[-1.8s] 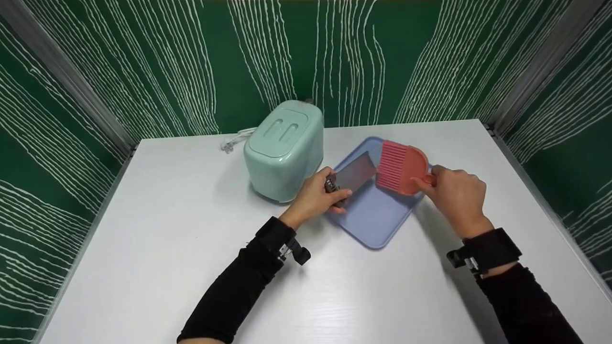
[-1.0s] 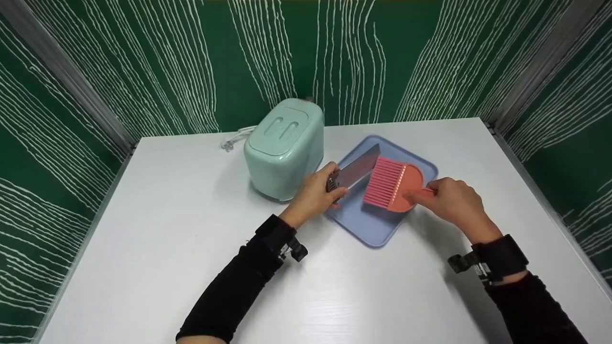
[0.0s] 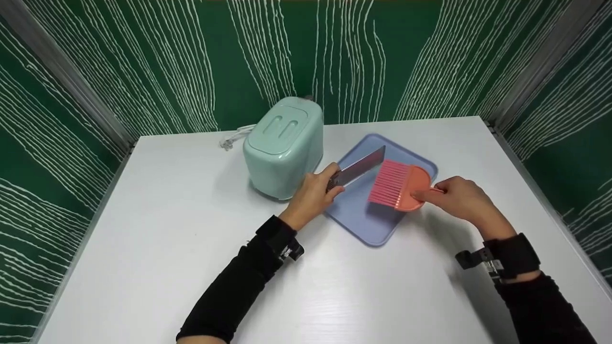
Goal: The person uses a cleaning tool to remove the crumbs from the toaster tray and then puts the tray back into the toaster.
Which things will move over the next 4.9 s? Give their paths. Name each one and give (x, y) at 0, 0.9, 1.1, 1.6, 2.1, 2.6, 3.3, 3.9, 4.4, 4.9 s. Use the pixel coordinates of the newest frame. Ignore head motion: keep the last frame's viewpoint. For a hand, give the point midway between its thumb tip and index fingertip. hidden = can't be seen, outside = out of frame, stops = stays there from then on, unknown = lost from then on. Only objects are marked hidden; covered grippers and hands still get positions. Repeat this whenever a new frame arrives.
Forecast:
orange hand brush with pink bristles: (404, 187) (392, 201) (391, 201) (382, 207) (396, 192) (401, 188) (397, 185) (399, 188) (397, 192) (397, 194)
right hand: (440, 198) (430, 208) (430, 209) (420, 212) (430, 202) (435, 201) (431, 198) (436, 200) stops

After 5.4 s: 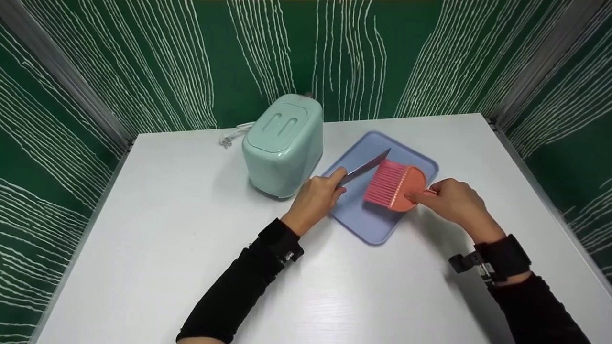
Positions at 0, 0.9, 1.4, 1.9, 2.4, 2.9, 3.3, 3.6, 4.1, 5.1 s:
orange hand brush with pink bristles: (400, 186) (382, 203) (372, 209) (394, 190) (398, 179) (398, 187) (398, 184) (398, 178) (401, 182) (430, 166)
right hand: (435, 199) (419, 211) (411, 215) (430, 200) (433, 194) (433, 198) (435, 197) (435, 192) (437, 195) (463, 183)

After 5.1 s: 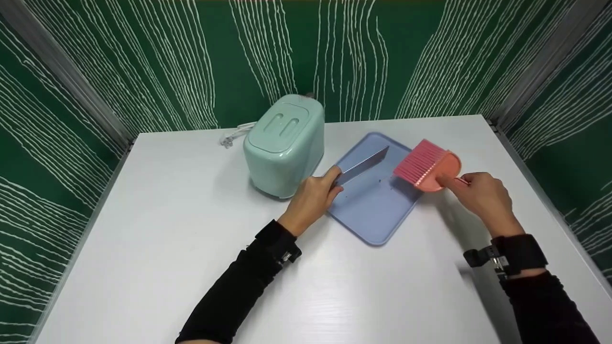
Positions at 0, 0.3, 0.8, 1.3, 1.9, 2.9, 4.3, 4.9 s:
orange hand brush with pink bristles: (431, 167) (447, 162) (474, 161) (479, 167) (475, 173) stops
right hand: (463, 185) (475, 181) (498, 180) (501, 188) (500, 190) (453, 175) (363, 196) (357, 196)

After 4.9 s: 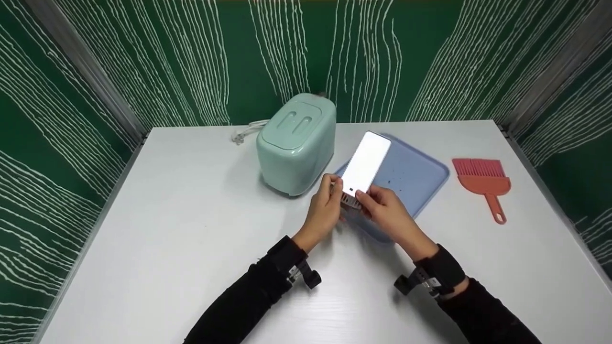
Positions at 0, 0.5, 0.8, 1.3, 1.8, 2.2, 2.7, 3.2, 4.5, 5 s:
metal crumb tray with gray handle: (363, 168) (359, 174) (354, 178) (338, 195) (318, 216) (295, 234) (270, 230) (264, 222) (269, 202) (270, 199)
left hand: (356, 180) (343, 166) (330, 158) (309, 136) (312, 142) stops
right hand: (367, 196) (365, 199) (362, 205) (349, 221) (335, 244) (314, 261) (286, 254) (276, 247) (281, 212) (288, 201)

